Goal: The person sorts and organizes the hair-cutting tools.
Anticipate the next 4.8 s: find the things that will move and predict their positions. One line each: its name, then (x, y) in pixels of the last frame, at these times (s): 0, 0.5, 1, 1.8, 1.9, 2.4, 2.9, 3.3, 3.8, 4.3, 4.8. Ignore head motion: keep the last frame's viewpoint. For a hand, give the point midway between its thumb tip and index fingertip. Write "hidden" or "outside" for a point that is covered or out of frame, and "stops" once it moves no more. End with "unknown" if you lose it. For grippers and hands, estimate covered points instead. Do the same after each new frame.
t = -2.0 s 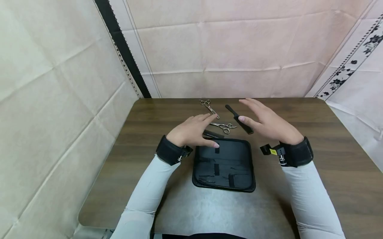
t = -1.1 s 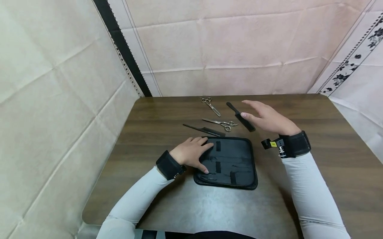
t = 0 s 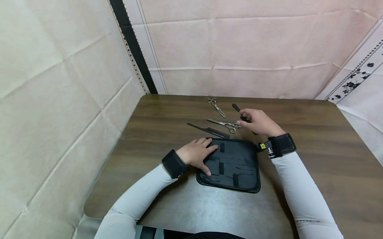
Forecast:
silver hair-cutting scissors: (226, 125) (226, 125) (226, 125) (226, 125) (226, 125) (226, 126) (228, 128) (230, 128) (232, 126) (236, 128) (245, 138)
right hand: (237, 117) (235, 121) (233, 125) (233, 128) (233, 128) (235, 130) (237, 133) (240, 133) (241, 131) (247, 131) (258, 139)

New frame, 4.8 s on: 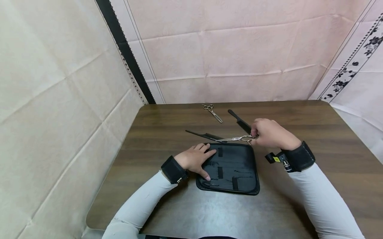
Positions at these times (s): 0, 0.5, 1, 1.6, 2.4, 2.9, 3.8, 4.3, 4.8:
silver hair-cutting scissors: (237, 139) (246, 147) (248, 147) (250, 146) (264, 163) (264, 165) (260, 165) (258, 166) (256, 166)
open black tool case: (228, 168) (228, 168) (228, 166) (228, 164) (228, 160) stops
right hand: (252, 140) (260, 147) (264, 147) (266, 147) (280, 157) (280, 159) (276, 160) (273, 163) (273, 163)

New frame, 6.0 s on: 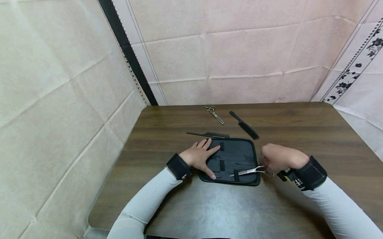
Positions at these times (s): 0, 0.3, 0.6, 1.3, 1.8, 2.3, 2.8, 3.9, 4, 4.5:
silver hair-cutting scissors: (252, 171) (250, 171) (249, 172) (247, 172) (244, 173) (243, 173) stops
right hand: (270, 167) (269, 168) (267, 170) (265, 170) (262, 171) (259, 172) (256, 173) stops

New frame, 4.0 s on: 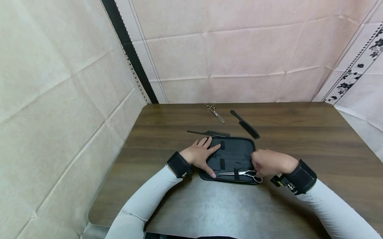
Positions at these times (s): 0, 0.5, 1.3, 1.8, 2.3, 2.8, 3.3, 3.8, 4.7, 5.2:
silver hair-cutting scissors: (241, 173) (241, 173) (239, 172) (235, 173) (233, 173) stops
right hand: (258, 174) (257, 174) (255, 175) (252, 177) (251, 177) (248, 177) (246, 177) (244, 176) (244, 175) (250, 161)

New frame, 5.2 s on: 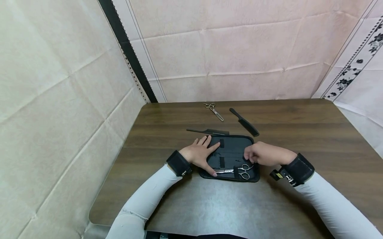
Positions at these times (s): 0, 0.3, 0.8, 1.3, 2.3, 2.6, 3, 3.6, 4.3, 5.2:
right hand: (249, 159) (251, 161) (253, 179) (252, 179) (250, 174) (248, 166) (239, 145) (227, 121) (240, 117) (248, 130)

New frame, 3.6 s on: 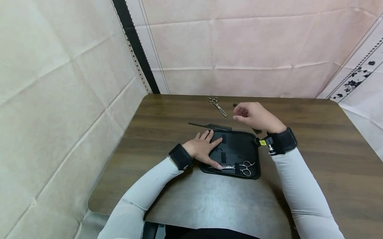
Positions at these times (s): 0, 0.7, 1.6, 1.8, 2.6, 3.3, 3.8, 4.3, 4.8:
black wide comb with handle: (236, 106) (236, 106) (242, 119) (242, 119) (242, 119) (234, 117) (223, 119) (207, 130) (209, 128)
right hand: (233, 117) (245, 114) (252, 127) (252, 127) (252, 124) (248, 119) (241, 120) (234, 125) (232, 127)

